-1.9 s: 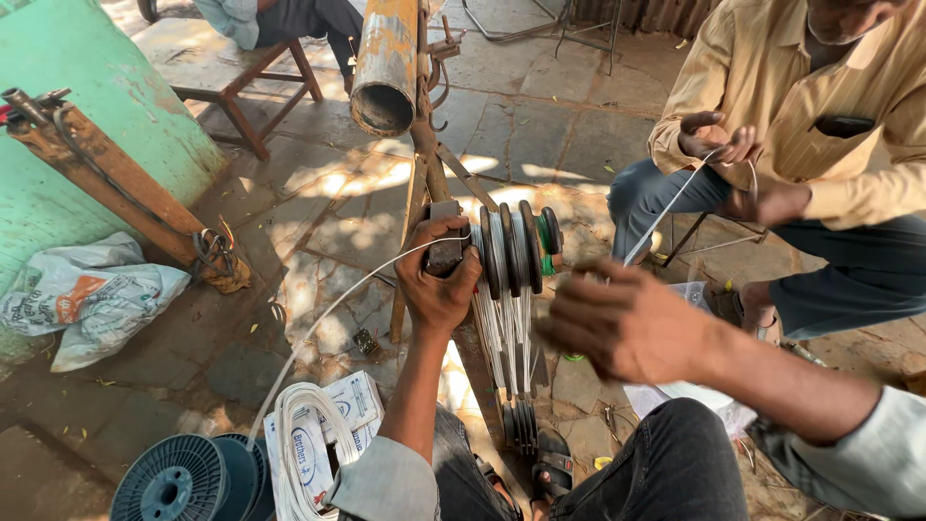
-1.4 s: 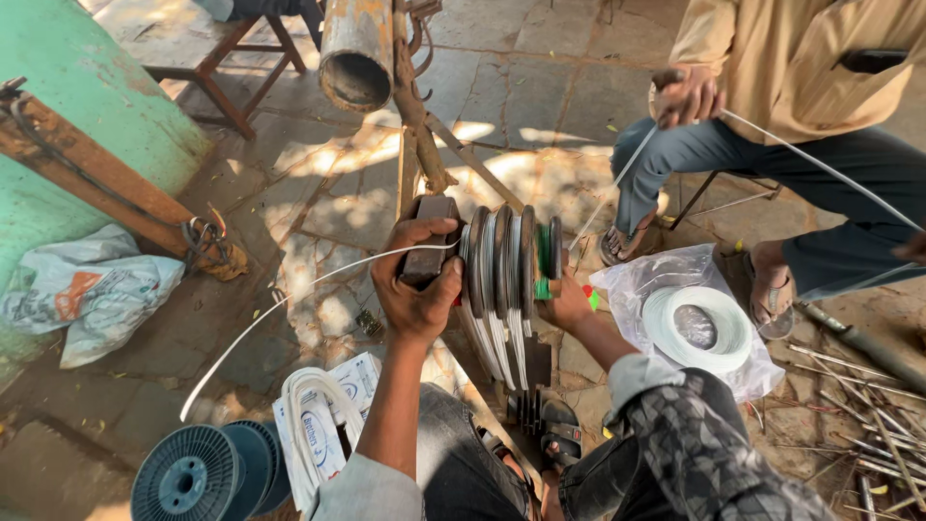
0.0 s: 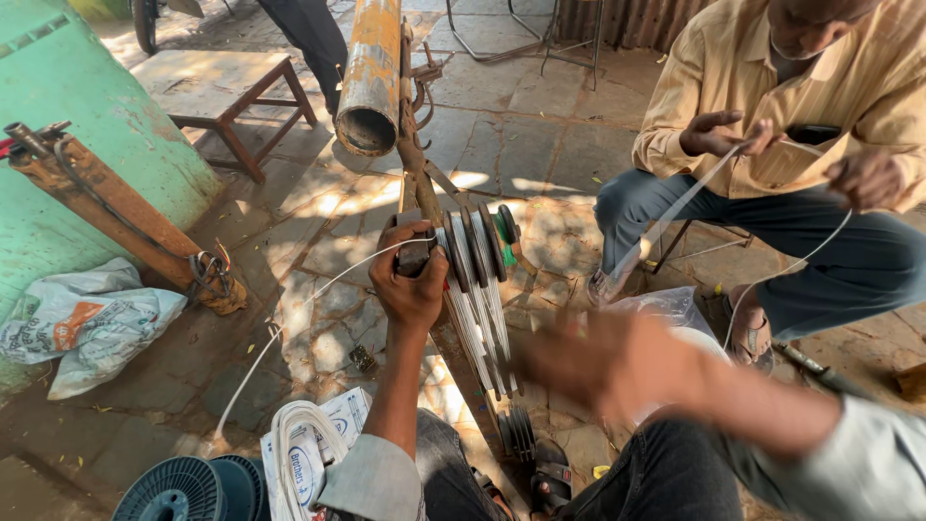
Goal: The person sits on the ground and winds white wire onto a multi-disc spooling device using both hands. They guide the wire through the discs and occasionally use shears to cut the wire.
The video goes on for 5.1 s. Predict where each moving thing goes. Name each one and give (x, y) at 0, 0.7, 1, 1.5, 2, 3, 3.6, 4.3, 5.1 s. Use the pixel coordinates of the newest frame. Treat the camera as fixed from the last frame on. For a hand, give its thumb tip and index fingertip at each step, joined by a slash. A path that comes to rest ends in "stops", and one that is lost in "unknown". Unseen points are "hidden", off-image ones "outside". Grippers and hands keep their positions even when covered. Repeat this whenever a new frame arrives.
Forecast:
white wire strand: (615, 282) (565, 378) (573, 389) (600, 181) (571, 396) (611, 312) (601, 216) (585, 430) (607, 295)
left hand: (439, 251)/(426, 229) (441, 261)/(432, 240) (444, 246)/(431, 224) (459, 284)/(450, 256) (427, 261)/(417, 238) (432, 301)/(423, 272) (451, 266)/(440, 243) (430, 272)/(417, 248) (437, 310)/(427, 280)
right hand: (552, 365)/(535, 353) (534, 431)/(524, 419) (560, 483)/(545, 457) (523, 219)/(516, 207) (529, 458)/(530, 452) (527, 374)/(517, 359) (550, 298)/(531, 293) (544, 486)/(545, 478) (522, 387)/(511, 366)

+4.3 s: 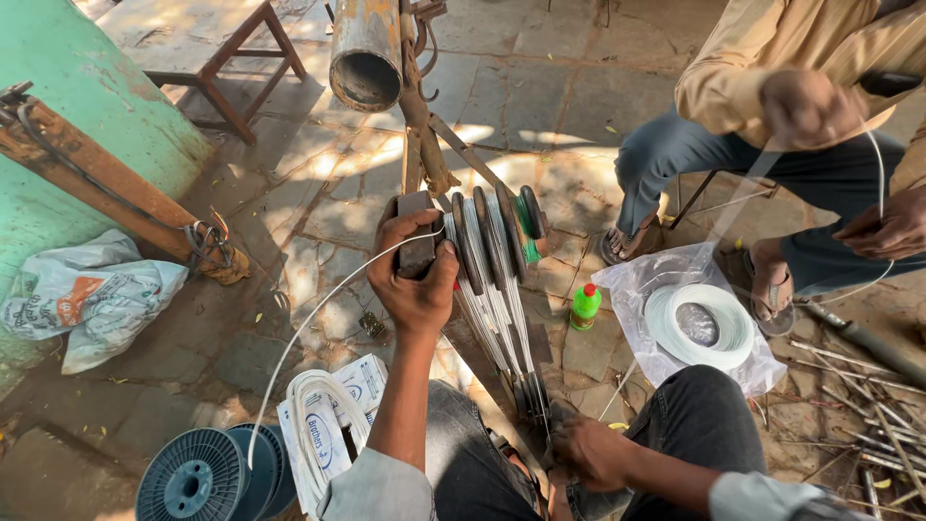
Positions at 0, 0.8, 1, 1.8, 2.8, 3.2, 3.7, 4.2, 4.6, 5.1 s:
white wire strand: (611, 401) (633, 258) (577, 355) (582, 263) (637, 243) (595, 391) (572, 332) (615, 347) (620, 235) (534, 404)
left hand: (451, 247)/(433, 220) (462, 293)/(448, 257) (446, 257)/(432, 229) (458, 295)/(443, 260) (460, 294)/(447, 259) (436, 242)/(421, 215) (445, 301)/(431, 266) (443, 216)/(427, 192) (454, 274)/(443, 241) (452, 219)/(437, 194)
right hand: (568, 458)/(569, 449) (541, 355)/(529, 334) (556, 429)/(547, 418) (537, 313)/(532, 309) (538, 283)/(538, 264) (573, 450)/(578, 446) (535, 382)/(539, 379) (584, 442)/(552, 421) (534, 268)/(533, 250) (578, 443)/(564, 420)

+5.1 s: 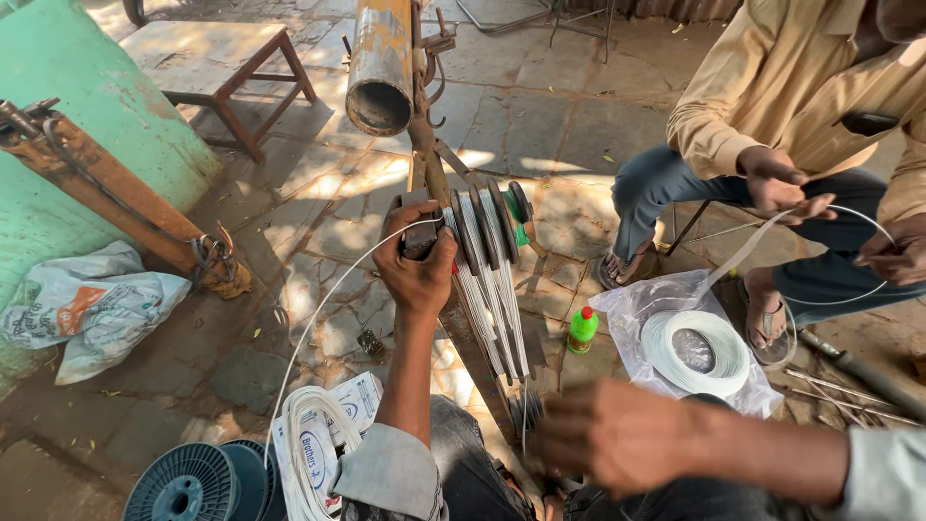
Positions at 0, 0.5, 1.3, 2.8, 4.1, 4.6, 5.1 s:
white wire strand: (524, 412) (636, 295) (635, 240) (594, 279) (658, 289) (758, 329) (575, 361)
left hand: (448, 232)/(434, 208) (456, 288)/(445, 256) (471, 295)/(458, 263) (428, 274)/(416, 247) (463, 299)/(453, 266) (455, 246)/(444, 221) (466, 289)/(456, 258)
right hand: (565, 452)/(552, 429) (542, 361)/(535, 355) (534, 283)/(545, 244) (546, 373)/(536, 368) (539, 302)/(536, 295) (572, 407)/(547, 383) (546, 405)/(543, 393)

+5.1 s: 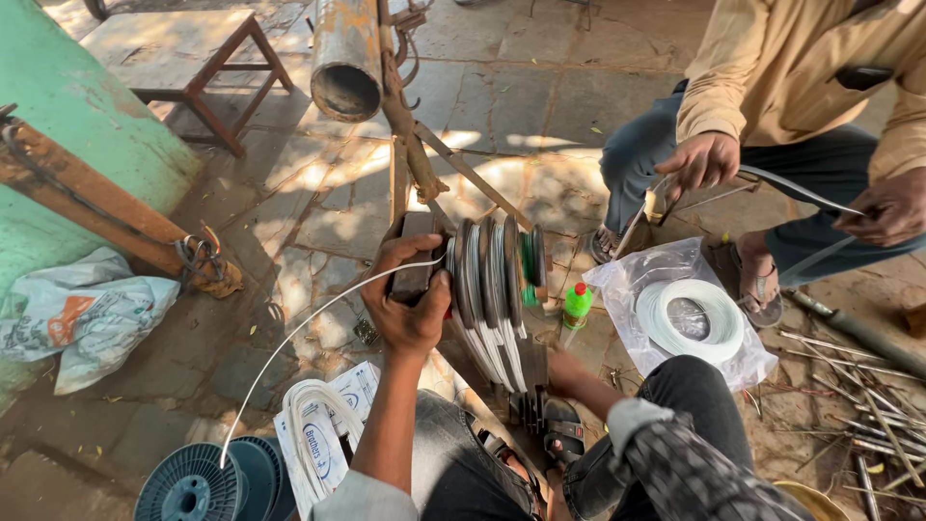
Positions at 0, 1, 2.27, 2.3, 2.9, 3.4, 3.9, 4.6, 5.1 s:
white wire strand: (567, 336) (595, 383) (574, 397) (585, 408) (623, 222) (639, 382) (628, 256) (569, 334) (574, 338)
left hand: (440, 273)/(429, 241) (423, 263)/(410, 234) (381, 225)/(366, 202) (385, 221)/(369, 199) (449, 289)/(435, 255) (427, 228)/(410, 204) (447, 307)/(427, 270) (581, 512)/(557, 485) outside/(627, 488)
right hand: (540, 380)/(537, 369) (558, 440)/(551, 436) (555, 495)/(570, 486) (558, 498)/(576, 487) (516, 221)/(514, 213) (579, 481)/(565, 460) (530, 330)/(532, 307) (510, 361)/(506, 353) (512, 357)/(508, 351)

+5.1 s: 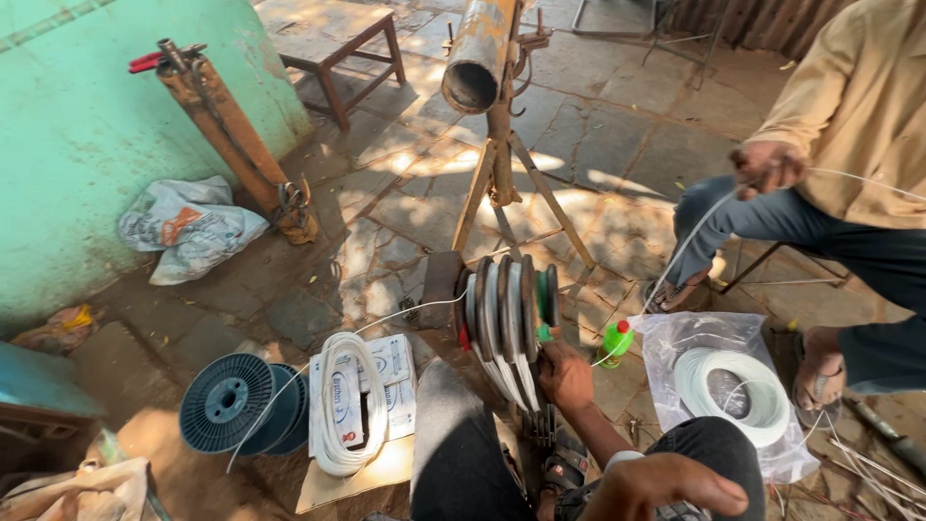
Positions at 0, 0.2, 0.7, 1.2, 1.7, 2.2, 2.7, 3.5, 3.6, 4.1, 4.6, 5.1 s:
white wire strand: (608, 356) (609, 359) (635, 369) (639, 365) (601, 273) (646, 436) (704, 255) (679, 368) (669, 369) (689, 371) (711, 370) (730, 303)
left hand: (657, 470)/(629, 439) (576, 436)/(528, 415) (527, 290)/(517, 256) (535, 229)/(534, 206) (538, 201)/(539, 179) (522, 206)/(525, 185) (536, 218)/(539, 195) (528, 203)/(525, 184) (529, 203)/(525, 184) (538, 199)/(532, 179) (550, 200)/(543, 179) (563, 212)/(557, 189)
right hand: (544, 356)/(542, 350) (550, 363)/(547, 356) (572, 361)/(571, 357) (576, 382)/(581, 382) (663, 225)/(647, 213) (572, 466)/(573, 463) (615, 262)/(620, 257) (607, 432)/(611, 420) (604, 438)/(609, 428) (634, 425)/(624, 412) (650, 423)/(644, 409) (656, 371)/(632, 353)

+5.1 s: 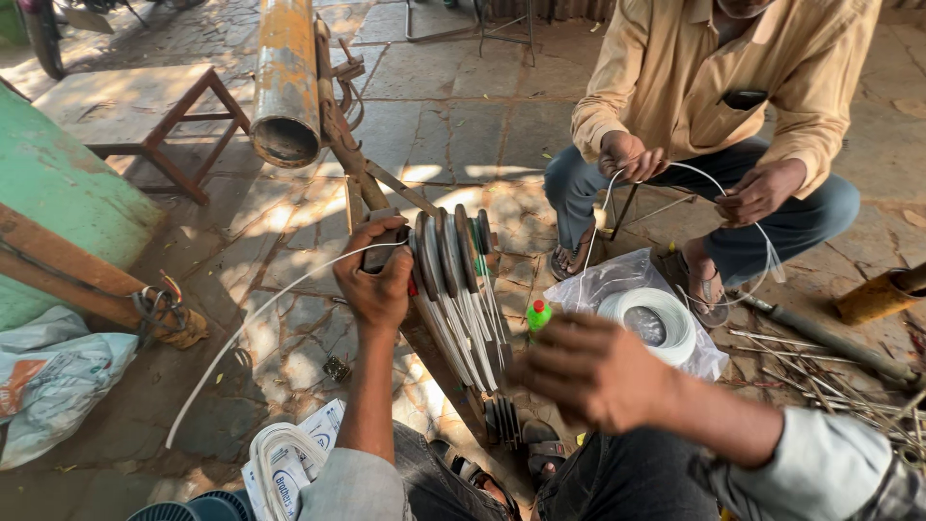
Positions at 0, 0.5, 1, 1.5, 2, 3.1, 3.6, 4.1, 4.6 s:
white wire strand: (582, 287) (549, 240) (551, 340) (541, 349) (554, 362) (478, 204) (553, 349) (568, 258) (553, 308)
left hand: (405, 250)/(397, 225) (387, 288)/(381, 258) (363, 258)/(357, 233) (357, 261)/(348, 236) (377, 252)/(369, 229) (408, 267)/(401, 240) (382, 259)/(375, 235) (370, 260)/(359, 238) (360, 279)/(353, 253)
right hand: (544, 376)/(516, 367) (505, 306)/(505, 300) (513, 388)/(509, 383) (508, 404)/(499, 399) (523, 420)/(515, 412) (499, 179)/(489, 172) (523, 413)/(521, 410) (496, 339)/(482, 338) (500, 382)/(501, 374)

